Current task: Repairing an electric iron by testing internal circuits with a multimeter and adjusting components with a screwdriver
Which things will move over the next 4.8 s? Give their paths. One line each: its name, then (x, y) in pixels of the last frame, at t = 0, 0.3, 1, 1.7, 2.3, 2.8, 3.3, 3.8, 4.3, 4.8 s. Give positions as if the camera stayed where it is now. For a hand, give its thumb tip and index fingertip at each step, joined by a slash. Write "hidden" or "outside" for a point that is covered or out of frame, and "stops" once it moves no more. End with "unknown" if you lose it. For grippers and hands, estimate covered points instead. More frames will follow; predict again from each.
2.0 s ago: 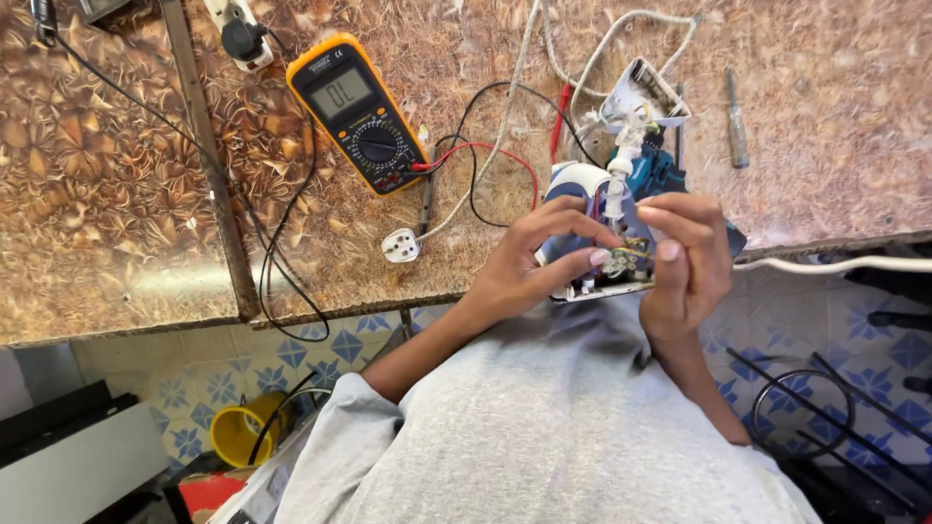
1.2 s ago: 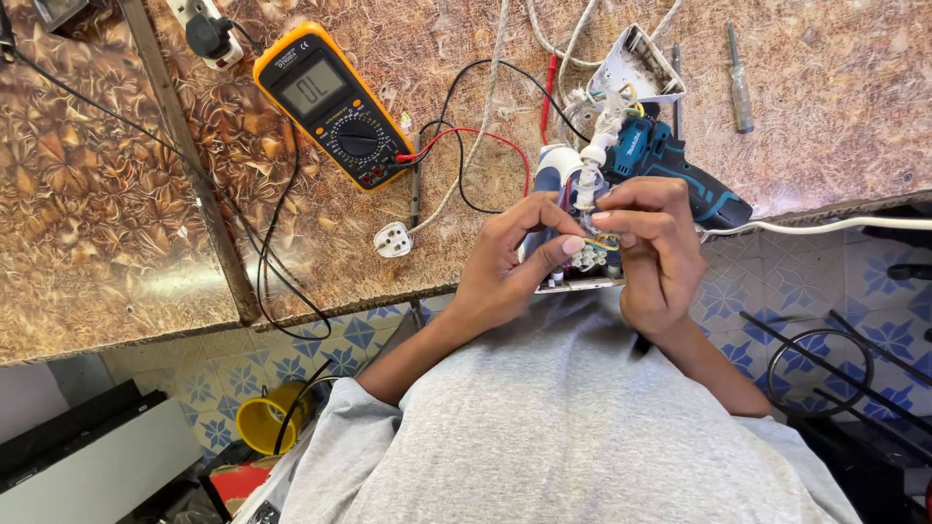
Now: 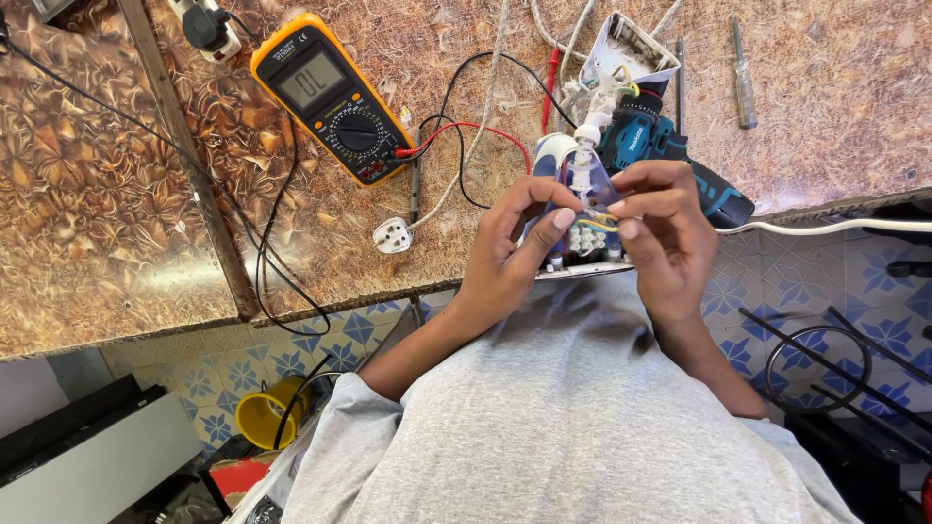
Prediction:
blue and white electric iron: (577, 196) (577, 202) (541, 164) (517, 74) (510, 73) (556, 52) (541, 48) (595, 25) (636, 39) (574, 110)
grey test probe with black lead: (415, 189) (415, 189) (415, 189) (415, 189) (415, 189) (421, 179) (398, 176) (533, 127) (540, 128) (270, 189)
red test probe with red lead: (550, 80) (550, 80) (550, 80) (550, 80) (550, 80) (550, 80) (550, 80) (550, 80) (537, 124) (234, 161)
left hand: (567, 218)/(580, 209) (556, 211)/(582, 199) (511, 190)/(535, 193) (493, 138)/(506, 148) (398, 188)/(392, 180) (420, 202)/(415, 196) (403, 183)/(398, 184) (525, 139)/(530, 137) (543, 136)/(540, 153) (287, 197)/(305, 227)
right hand: (627, 220)/(617, 208) (620, 214)/(615, 218) (711, 166)/(725, 149) (559, 198)/(563, 171) (496, 128)/(527, 111) (577, 57)/(604, 64) (567, 46)/(592, 59) outside (728, 11)/(733, 35) (609, 131)/(623, 131)

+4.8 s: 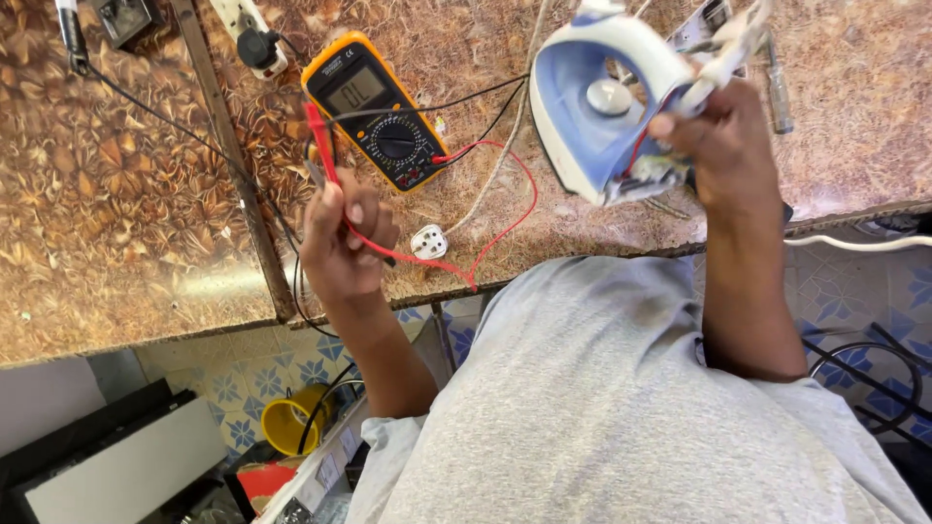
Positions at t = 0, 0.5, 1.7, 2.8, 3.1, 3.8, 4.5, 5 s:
blue and white electric iron: (612, 109) (651, 173) (748, 54) (809, 93) (812, 84) (658, 107) (651, 119) (669, 152)
grey test probe with black lead: (323, 186) (357, 156) (322, 368) (560, 139) (386, 170) (435, 246) (380, 273) (448, 119)
red test probe with red lead: (322, 143) (351, 113) (195, 517) (591, 244) stops
white three-pin plug with cord: (428, 243) (428, 243) (428, 243) (428, 243) (428, 243) (430, 240) (433, 236) (504, 74)
left hand: (338, 194)/(353, 222) (382, 149)/(382, 128) (199, 493)/(265, 484) (635, 155)/(636, 142) (308, 170)/(371, 148) (490, 220)/(483, 246) (426, 250)/(427, 229) (494, 94)/(497, 65)
right hand: (647, 129)/(660, 129) (725, 221)/(717, 187) (859, 37)/(832, 19) (928, 116)/(883, 104) (921, 108)/(881, 99) (723, 121)/(724, 123) (716, 140)/(771, 143) (722, 181)/(729, 149)

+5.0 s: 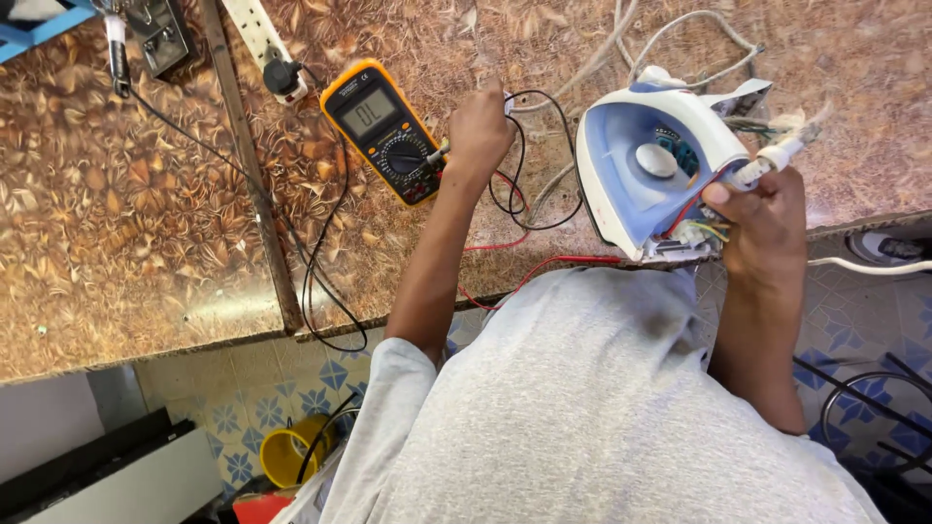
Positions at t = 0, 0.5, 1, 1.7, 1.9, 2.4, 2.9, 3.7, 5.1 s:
blue and white electric iron: (655, 167) (645, 174) (521, 141) (510, 85) stops
grey test probe with black lead: (454, 146) (329, 231) (412, 272) (448, 282) (474, 259) (429, 240) (510, 248) (482, 265) (481, 252)
red test probe with red lead: (590, 259) (590, 259) (590, 259) (590, 259) (572, 256) (627, 223) (576, 291) (650, 262) (583, 160)
white three-pin plug with cord: (505, 105) (543, 20) stops
left hand: (497, 123)/(499, 97) (245, 307)/(275, 284) (459, 259)/(474, 272) (507, 260)/(497, 266) (512, 242)/(511, 246) (465, 208)/(463, 240) (472, 312)/(503, 311) (535, 236)/(566, 220) (523, 214)/(536, 205)
right hand: (705, 192)/(710, 164) (727, 186)/(707, 164) (556, 126)/(556, 133) (564, 173)/(572, 161) (585, 271)/(590, 248) (623, 205)/(629, 211) (541, 251)/(523, 229) (623, 248)/(614, 232) (599, 134)/(581, 85)

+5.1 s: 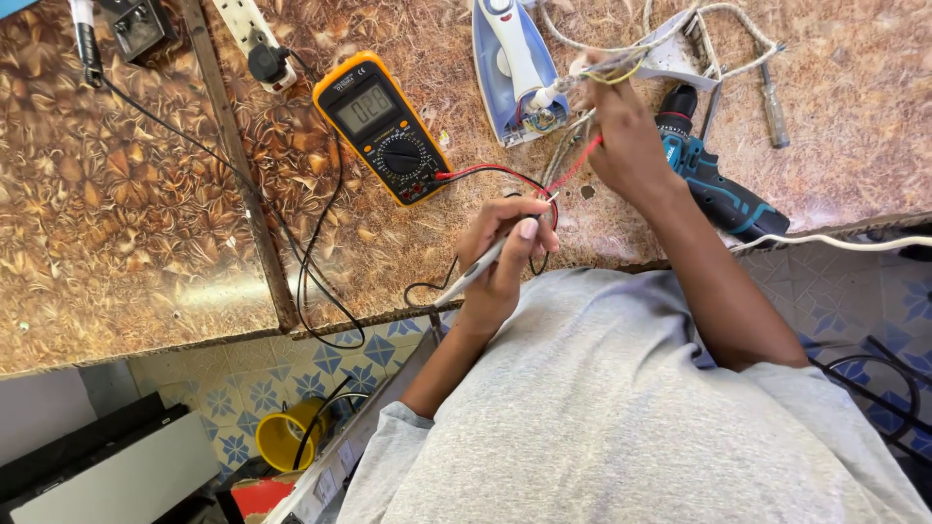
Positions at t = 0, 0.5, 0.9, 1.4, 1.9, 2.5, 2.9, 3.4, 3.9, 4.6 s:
grey test probe with black lead: (484, 262) (521, 249) (512, 253) (481, 266) (485, 244) (519, 251) (533, 265) (476, 229) (535, 223) (493, 189)
red test probe with red lead: (585, 153) (588, 147) outside outside (662, 216) (643, 140) (628, 135) (670, 197) (619, 192) (619, 195)
white three-pin plug with cord: hidden (547, 3) (547, 3) outside (575, 245) (554, 186) (573, 170) (568, 169) (569, 163) (576, 161)
left hand: (529, 223)/(541, 212) (565, 221)/(577, 213) (575, 235)/(562, 258) (538, 235)/(551, 247) (530, 214)/(547, 200) (545, 226)/(552, 222) (565, 249)/(559, 244) (504, 184)/(505, 172) (569, 196)/(567, 177) (529, 159)/(530, 139)
right hand: (603, 126)/(586, 74) (610, 139)/(573, 124) outside/(611, 12) outside (632, 204)/(615, 201) (625, 154)/(615, 149) (631, 133)/(626, 132) (644, 158)/(614, 155) (605, 190)/(588, 165) (605, 188)/(590, 141)

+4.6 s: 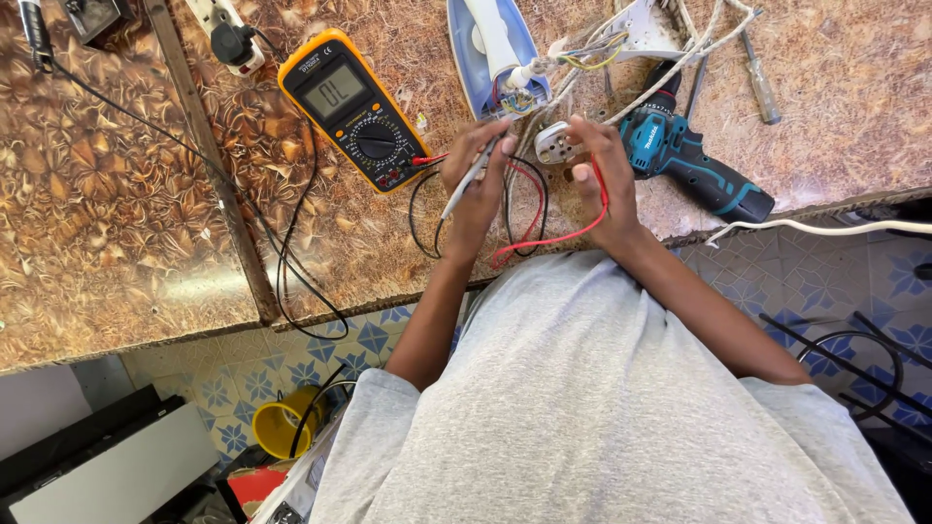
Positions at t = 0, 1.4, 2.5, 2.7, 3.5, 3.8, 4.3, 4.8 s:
grey test probe with black lead: (470, 173) (502, 171) (488, 182) (489, 174) (494, 166) (496, 166) stops
left hand: (507, 141)/(507, 120) (543, 160)/(545, 138) (509, 150)/(497, 133) (509, 142)/(499, 128) (507, 133)/(505, 124) (509, 131)/(505, 121) (512, 131)/(505, 122) (512, 125)/(501, 108)
right hand: (584, 171)/(570, 122) (564, 158)/(570, 150) stops

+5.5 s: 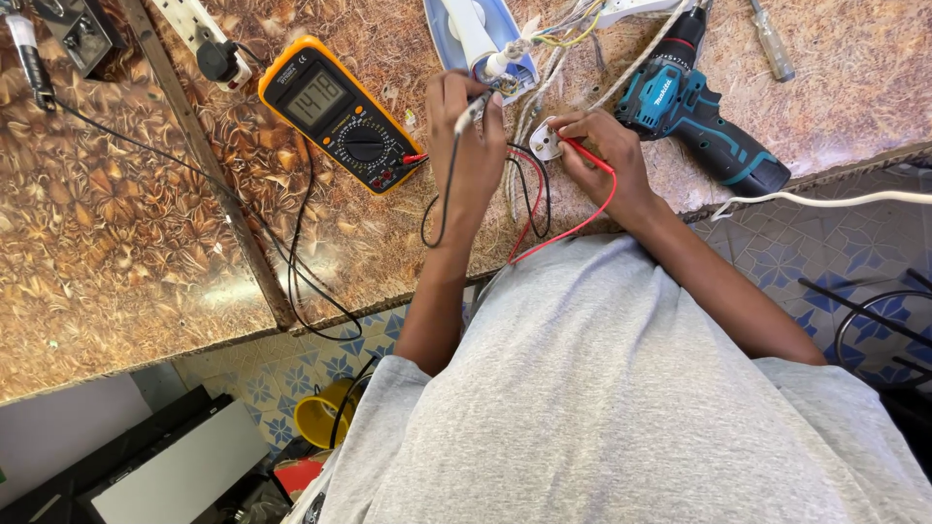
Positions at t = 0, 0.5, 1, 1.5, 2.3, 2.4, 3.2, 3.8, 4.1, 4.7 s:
grey test probe with black lead: (470, 114) (471, 114) (474, 123) (473, 125) (477, 129) (476, 127) (473, 139) (490, 144) (497, 144) (500, 151)
left hand: (492, 100)/(481, 99) (496, 96)/(487, 96) (497, 98)/(489, 95) (495, 98)/(488, 95) (497, 97)/(490, 95) (498, 98)/(489, 96) (500, 105)/(495, 97) (512, 110)/(512, 99) (518, 109)/(514, 95) (517, 113)/(512, 106)

